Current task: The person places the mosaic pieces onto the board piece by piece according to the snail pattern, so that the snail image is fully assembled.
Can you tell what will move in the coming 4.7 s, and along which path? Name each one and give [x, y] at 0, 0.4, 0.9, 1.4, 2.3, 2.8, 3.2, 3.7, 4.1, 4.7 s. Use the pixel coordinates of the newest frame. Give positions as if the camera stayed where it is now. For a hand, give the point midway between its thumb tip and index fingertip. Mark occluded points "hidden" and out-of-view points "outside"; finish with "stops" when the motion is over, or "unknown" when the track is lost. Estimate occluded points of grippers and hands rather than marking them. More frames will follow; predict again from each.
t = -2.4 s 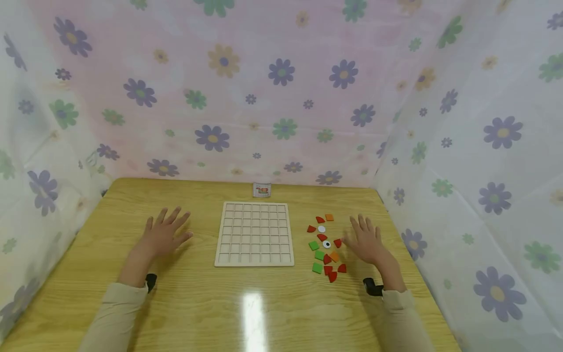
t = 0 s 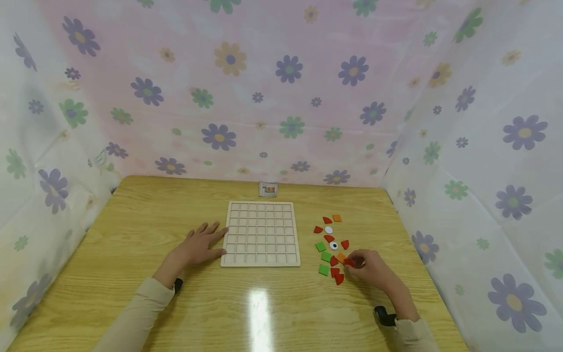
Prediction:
red quarter-circle mosaic piece: [349, 262] [347, 258] [331, 245] [300, 220] [282, 219] [280, 220] stops
right hand: [351, 267] [349, 261] [330, 251] [299, 225] [281, 224] [279, 225] [281, 224] [285, 218] [323, 219] [350, 244]

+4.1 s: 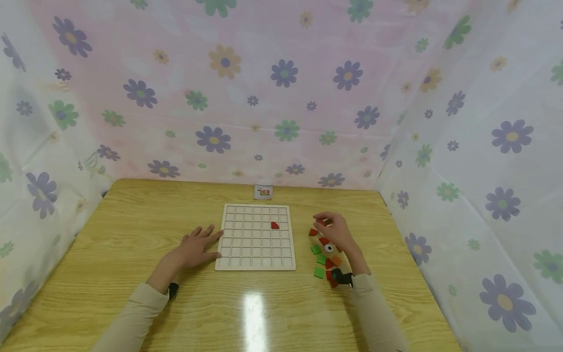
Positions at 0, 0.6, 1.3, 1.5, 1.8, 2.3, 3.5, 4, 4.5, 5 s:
red quarter-circle mosaic piece: [340, 246] [340, 246] [340, 246] [339, 246] [339, 248] [341, 249] [344, 251] [331, 254] [310, 254] [293, 239]
right hand: [318, 222] [345, 246] [341, 247] [342, 248] [344, 250] [346, 252] [346, 254] [332, 257] [311, 258] [296, 244]

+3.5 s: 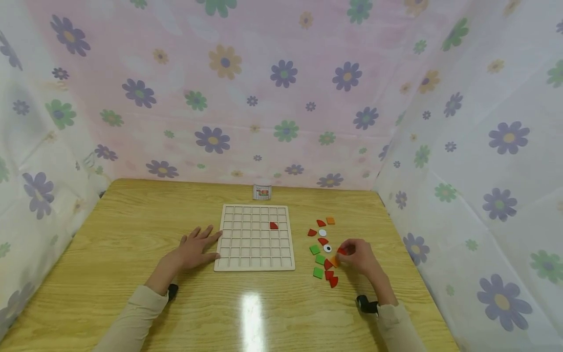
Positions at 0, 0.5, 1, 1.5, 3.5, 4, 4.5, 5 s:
red quarter-circle mosaic piece: [343, 251] [330, 254] [309, 255] [292, 240] [274, 233] stops
right hand: [345, 254] [331, 257] [310, 258] [295, 245] [277, 236] stops

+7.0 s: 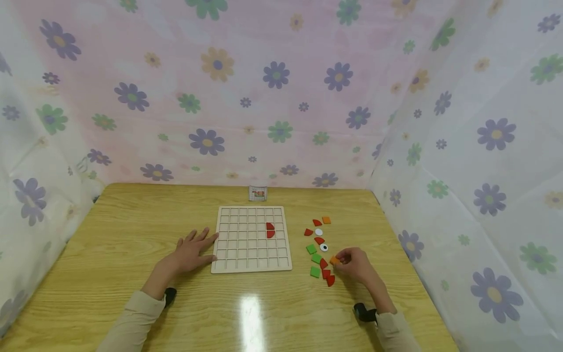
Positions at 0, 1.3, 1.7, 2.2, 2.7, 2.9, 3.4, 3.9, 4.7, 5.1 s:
orange square mosaic piece: [335, 260] [277, 228] [266, 224] [262, 225] stops
right hand: [341, 264] [282, 231] [270, 227] [267, 228] [266, 229] [266, 229] [266, 229] [287, 215] [334, 224] [333, 223]

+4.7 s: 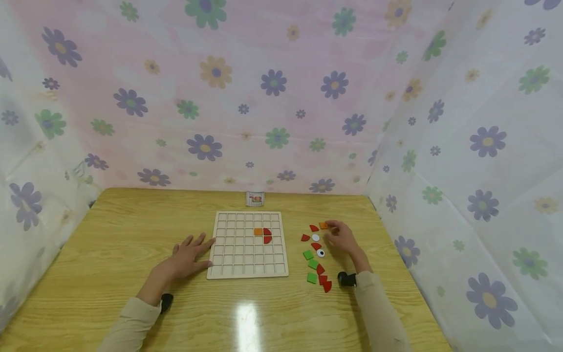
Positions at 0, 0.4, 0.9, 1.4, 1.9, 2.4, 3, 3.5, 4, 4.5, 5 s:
orange square mosaic piece: [324, 225] [324, 225] [323, 228] [324, 226] [322, 222] [307, 229] [283, 240] [268, 240] [260, 240] stops
right hand: [331, 229] [329, 228] [329, 230] [330, 228] [328, 225] [312, 233] [288, 245] [273, 244] [265, 243] stops

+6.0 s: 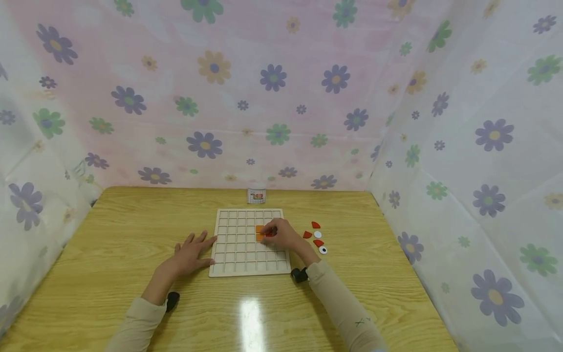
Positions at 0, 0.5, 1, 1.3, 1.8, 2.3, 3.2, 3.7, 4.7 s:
right hand: [266, 239] [276, 237] [294, 236] [302, 241] [315, 247] [324, 251] [332, 263] [331, 268] [334, 282]

